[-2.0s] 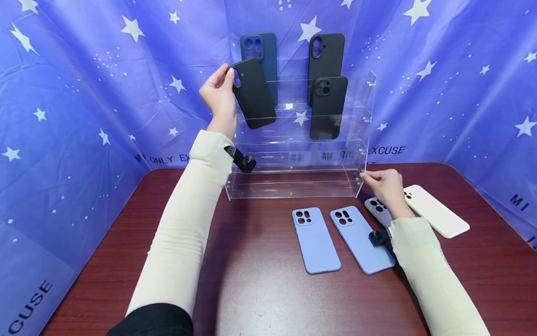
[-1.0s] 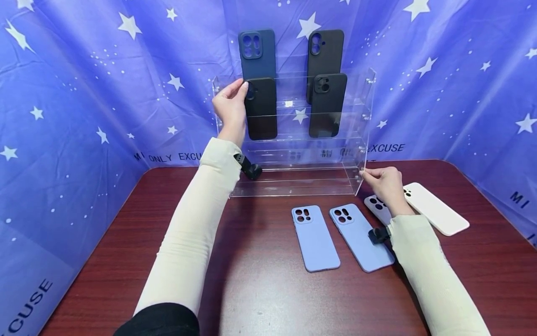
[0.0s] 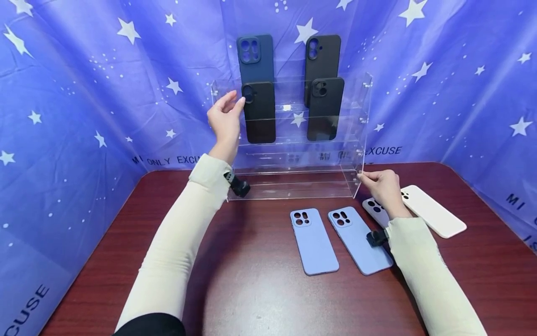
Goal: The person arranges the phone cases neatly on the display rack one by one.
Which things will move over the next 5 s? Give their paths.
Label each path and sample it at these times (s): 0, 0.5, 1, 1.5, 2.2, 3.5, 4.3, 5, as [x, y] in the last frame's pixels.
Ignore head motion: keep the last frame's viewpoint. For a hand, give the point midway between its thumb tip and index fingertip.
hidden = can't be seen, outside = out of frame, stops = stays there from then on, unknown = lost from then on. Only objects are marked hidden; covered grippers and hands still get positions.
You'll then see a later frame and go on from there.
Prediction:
small white phone case: [432, 212] [432, 212] [432, 212] [432, 212] [432, 212] [428, 208] [425, 202] [390, 160]
left hand: [243, 93] [229, 129] [219, 161] [226, 175] [226, 179] stops
right hand: [364, 173] [364, 174] [365, 174] [393, 180] [428, 193] [425, 195] [427, 182] [408, 142]

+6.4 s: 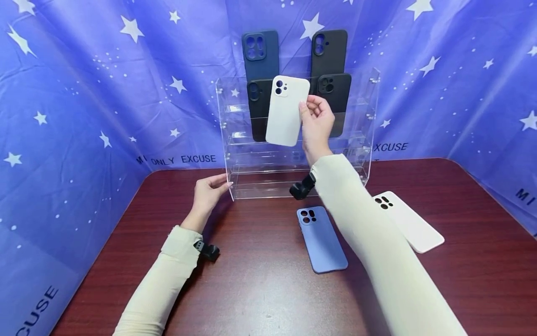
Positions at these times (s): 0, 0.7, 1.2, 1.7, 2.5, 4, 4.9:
small white phone case: [287, 111] [267, 134] [266, 138] [262, 143] stops
right hand: [307, 99] [283, 122] [281, 125] [276, 130] [285, 134] [397, 202] [399, 206]

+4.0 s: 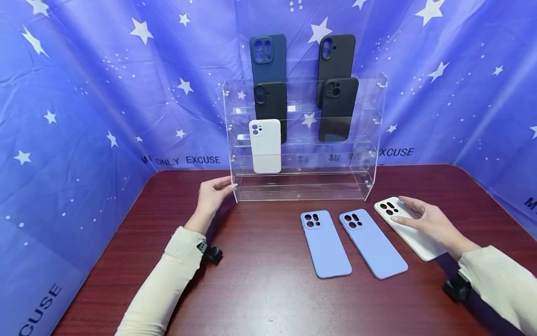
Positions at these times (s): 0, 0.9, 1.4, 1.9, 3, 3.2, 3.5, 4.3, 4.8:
large cream phone case: [411, 228] [411, 228] [409, 220] [411, 216] [377, 124] [363, 111] [348, 110] [342, 130] [339, 137]
right hand: [402, 208] [405, 212] [409, 199] [411, 192] [399, 104] [387, 90] [371, 92] [363, 115] [358, 123]

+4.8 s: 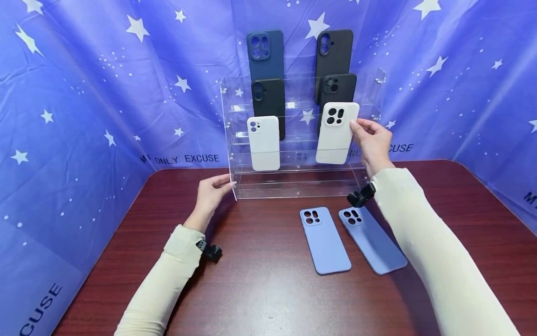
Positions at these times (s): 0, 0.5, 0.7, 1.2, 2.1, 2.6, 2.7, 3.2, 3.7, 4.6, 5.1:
light blue phone case: [373, 240] [373, 240] [373, 240] [373, 240] [373, 240] [373, 240] [373, 240] [371, 238] [370, 238] [360, 221] [316, 189]
right hand: [356, 119] [354, 125] [355, 126] [365, 123] [373, 200] [366, 213] [364, 214] [361, 217] [361, 215] [362, 186] [329, 159]

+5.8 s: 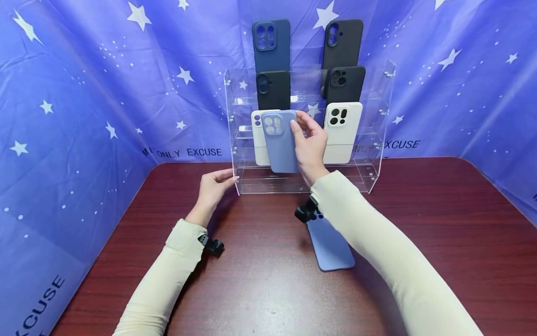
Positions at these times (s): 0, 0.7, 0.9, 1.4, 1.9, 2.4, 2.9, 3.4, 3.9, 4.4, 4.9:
light blue phone case: [282, 141] [268, 155] [266, 160] [268, 168] stops
right hand: [296, 116] [283, 133] [281, 139] [283, 147] [285, 149] [301, 164] [318, 197] [326, 211] [322, 212] [329, 206] [338, 193]

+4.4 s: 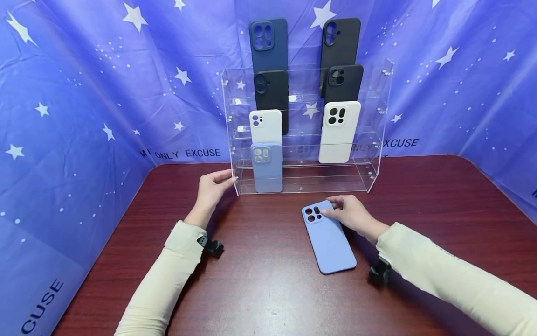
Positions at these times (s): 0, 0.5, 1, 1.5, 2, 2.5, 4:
light blue phone case: [329, 237] [333, 230] [342, 177] [349, 139] [343, 152] [342, 159] [336, 165]
right hand: [329, 206] [337, 192] [357, 145] [371, 114] [365, 125] [366, 137] [360, 145]

